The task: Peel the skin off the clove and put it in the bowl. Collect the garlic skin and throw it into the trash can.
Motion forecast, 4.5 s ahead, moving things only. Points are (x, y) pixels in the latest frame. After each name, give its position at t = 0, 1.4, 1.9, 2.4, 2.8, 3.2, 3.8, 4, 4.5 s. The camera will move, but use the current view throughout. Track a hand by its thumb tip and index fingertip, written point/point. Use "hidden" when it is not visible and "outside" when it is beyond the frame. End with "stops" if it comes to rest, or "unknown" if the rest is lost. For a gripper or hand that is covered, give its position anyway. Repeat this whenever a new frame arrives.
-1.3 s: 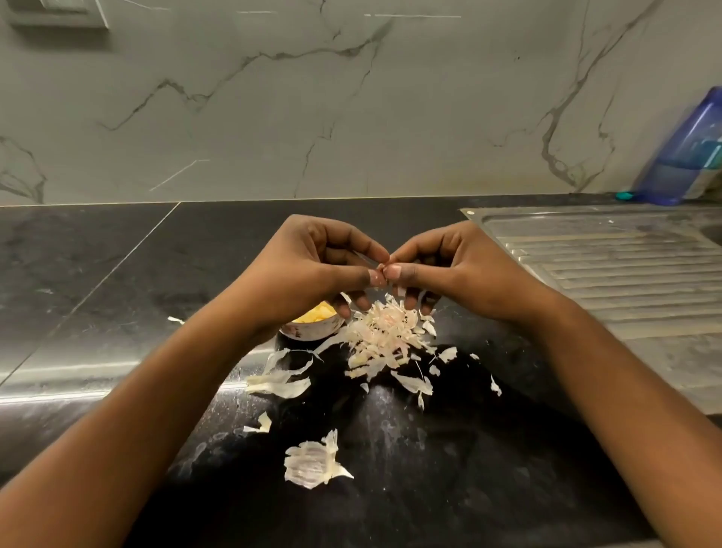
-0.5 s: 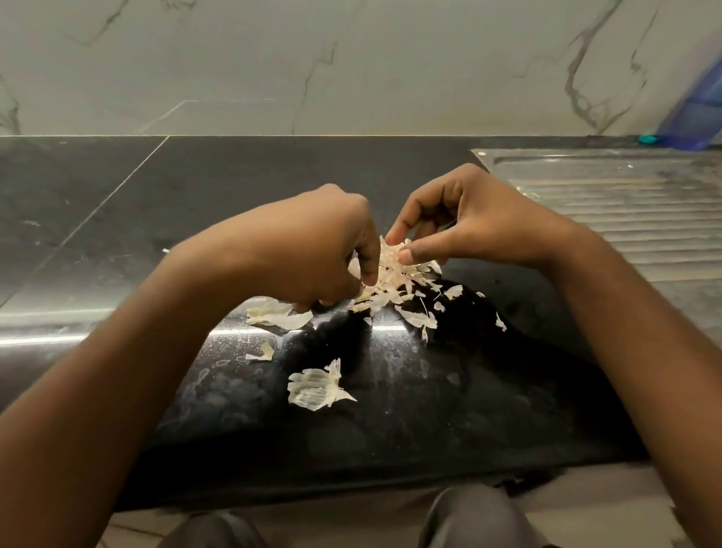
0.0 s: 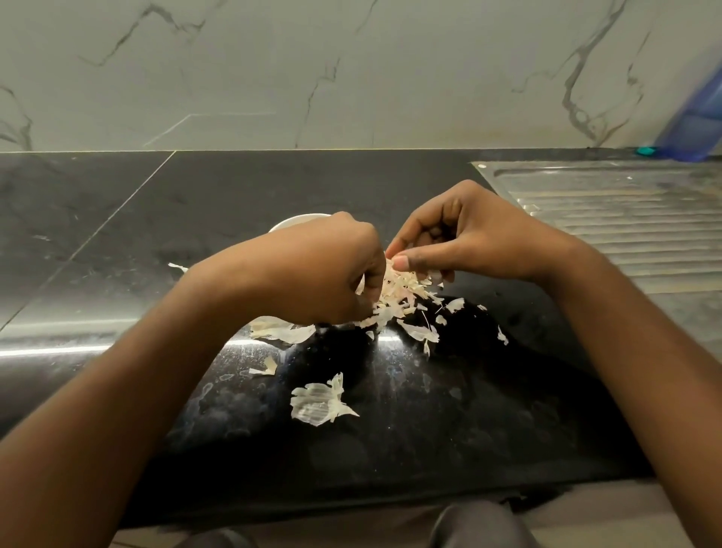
garlic clove: hidden (391, 212) (393, 209) (338, 244) (336, 246) hidden hidden hidden hidden
left hand: (368, 297)/(366, 304) (383, 211)/(386, 224) (365, 191)/(374, 206) (323, 157)/(325, 171) (333, 169)/(335, 182) (371, 181)/(360, 203) (278, 324)/(283, 296) (260, 317)/(261, 296) (276, 328)/(278, 303)
right hand: (401, 260)/(398, 257) (402, 225)/(397, 200) (407, 217)/(403, 208) (360, 236)/(350, 230) (383, 216)/(375, 202) (412, 270)/(397, 231) (432, 308)/(421, 290) (430, 308)/(419, 292) (427, 306)/(420, 283)

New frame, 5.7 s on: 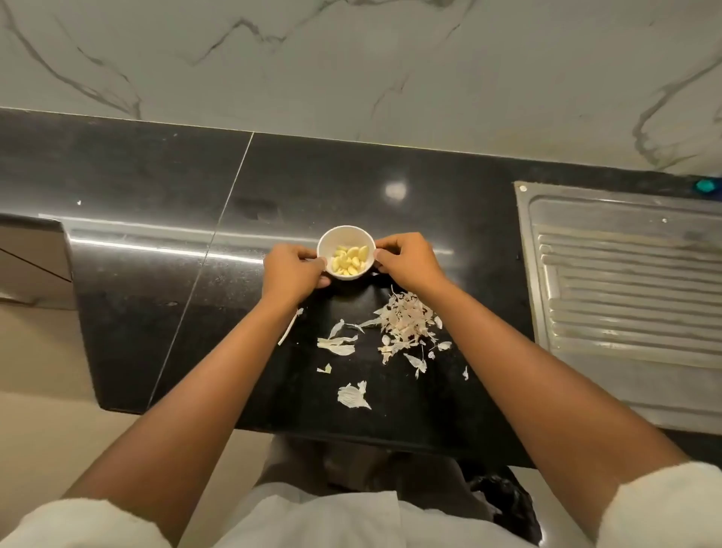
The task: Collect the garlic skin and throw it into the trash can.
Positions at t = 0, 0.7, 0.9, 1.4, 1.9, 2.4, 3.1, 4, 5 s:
pile of papery garlic skins: (406, 322) (378, 337) (378, 356) (381, 355) (392, 367) (390, 364) (394, 354) outside (498, 520)
left hand: (321, 264)/(323, 258) (312, 333)/(305, 307) (344, 350)/(350, 320) (336, 401)/(323, 343) (354, 379)/(360, 330) (373, 407)/(369, 323) (379, 355)/(390, 357) outside (491, 515)/(493, 517)
right hand: (381, 256)/(368, 253) (388, 334)/(369, 310) (402, 339)/(379, 320) (409, 333)/(395, 307) (479, 356)/(471, 333) (388, 398)/(406, 321) (412, 364)/(405, 364) outside (498, 526)/(495, 523)

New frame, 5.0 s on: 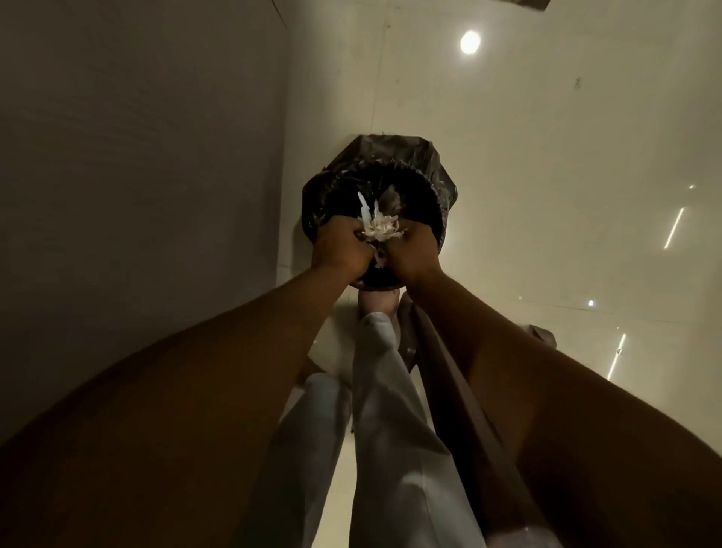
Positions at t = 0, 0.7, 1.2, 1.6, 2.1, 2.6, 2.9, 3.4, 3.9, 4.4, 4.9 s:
left hand: (366, 250)/(370, 242) (369, 232)/(364, 221) (370, 233)/(369, 220) (359, 237)/(364, 223) (360, 219)/(363, 246) (357, 234)/(365, 231) (378, 236)/(360, 200) (341, 277)/(328, 250) unknown
right hand: (384, 235)/(381, 236) (393, 238)/(392, 225) (387, 230)/(383, 235) (391, 231)/(387, 227) (394, 240)/(390, 230) (392, 244)/(391, 226) (392, 238)/(384, 237) (391, 262)/(393, 251) unknown

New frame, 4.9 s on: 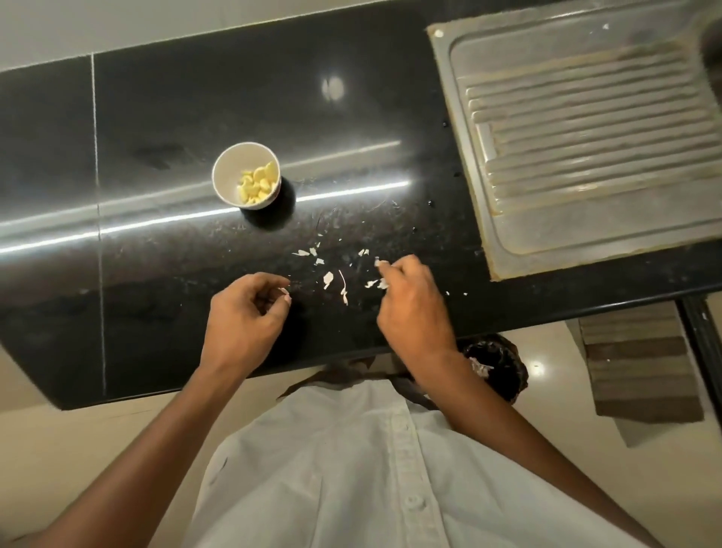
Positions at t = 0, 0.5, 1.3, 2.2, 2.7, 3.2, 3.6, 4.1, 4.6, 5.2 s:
small garlic skin scraps: (341, 280) (341, 280) (341, 283) (348, 279) (333, 286) (333, 291) (331, 292) (331, 290) (336, 307) (341, 239)
left hand: (285, 294)/(287, 281) (273, 303)/(255, 262) (319, 286)/(313, 240) (345, 318)/(343, 271) (315, 281)/(303, 235) (311, 311)/(307, 261) (287, 286)/(294, 251) (293, 299)/(307, 278) (289, 284)/(285, 263) (287, 274)/(292, 268)
right hand: (392, 289)/(383, 257) (406, 255)/(400, 231) (461, 305)/(459, 274) (348, 339)/(363, 281) (346, 315)/(357, 259) (331, 265)/(332, 221) (337, 309)/(320, 274) (348, 301)/(327, 267) (357, 322)/(331, 296) (347, 237)/(342, 231)

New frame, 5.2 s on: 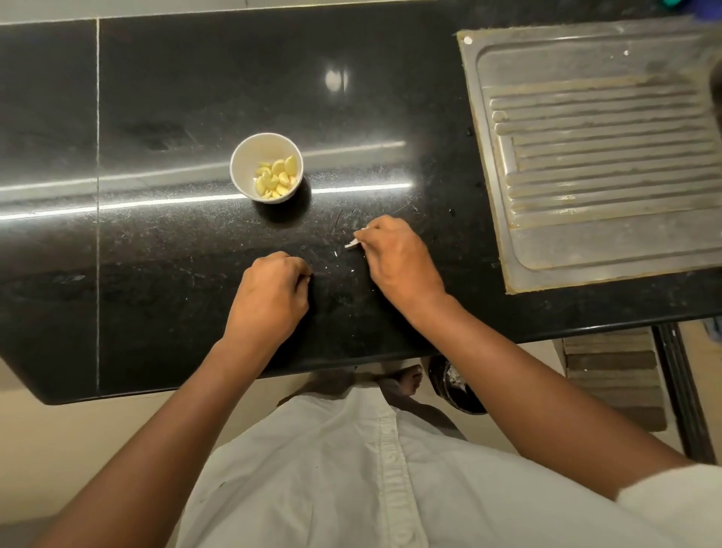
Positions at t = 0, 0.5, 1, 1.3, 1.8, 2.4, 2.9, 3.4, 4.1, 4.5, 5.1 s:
small garlic skin scraps: (355, 241) (362, 303) (358, 302) (343, 245) (348, 300) (348, 304) (415, 291) (450, 299) (571, 365) (596, 433) hidden
left hand: (304, 275)/(308, 268) (294, 278)/(293, 279) (280, 283)/(282, 270) (303, 284)/(292, 263) (294, 285)/(297, 291) (292, 270)/(289, 263) (286, 270)/(288, 275) (346, 284)/(349, 287) (525, 360)/(525, 371) (570, 417)/(575, 424) (494, 379)/(493, 382)
right hand: (367, 240)/(361, 233) (381, 308)/(363, 291) (370, 302)/(357, 294) (354, 245)/(346, 238) (359, 300)/(344, 293) (357, 314)/(346, 298) (426, 291)/(419, 280) (454, 299)/(451, 284) (574, 374)/(577, 357) (590, 441)/(599, 436) (505, 403)/(508, 393)

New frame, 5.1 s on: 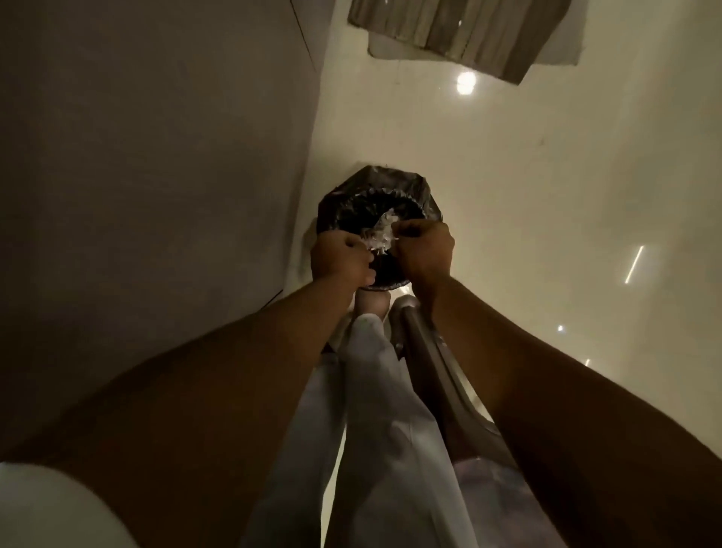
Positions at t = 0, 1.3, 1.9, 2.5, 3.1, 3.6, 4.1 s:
left hand: (360, 249)/(365, 251) (362, 244)/(367, 238) (371, 238)/(376, 230) (357, 245)/(368, 234) (341, 249)/(346, 232) (345, 278)/(343, 250) unknown
right hand: (405, 246)/(395, 229) (395, 239)/(390, 233) (380, 236)/(375, 233) (366, 240)/(363, 234) (390, 236)/(385, 249) (385, 255)/(383, 245) (228, 468)/(206, 415)

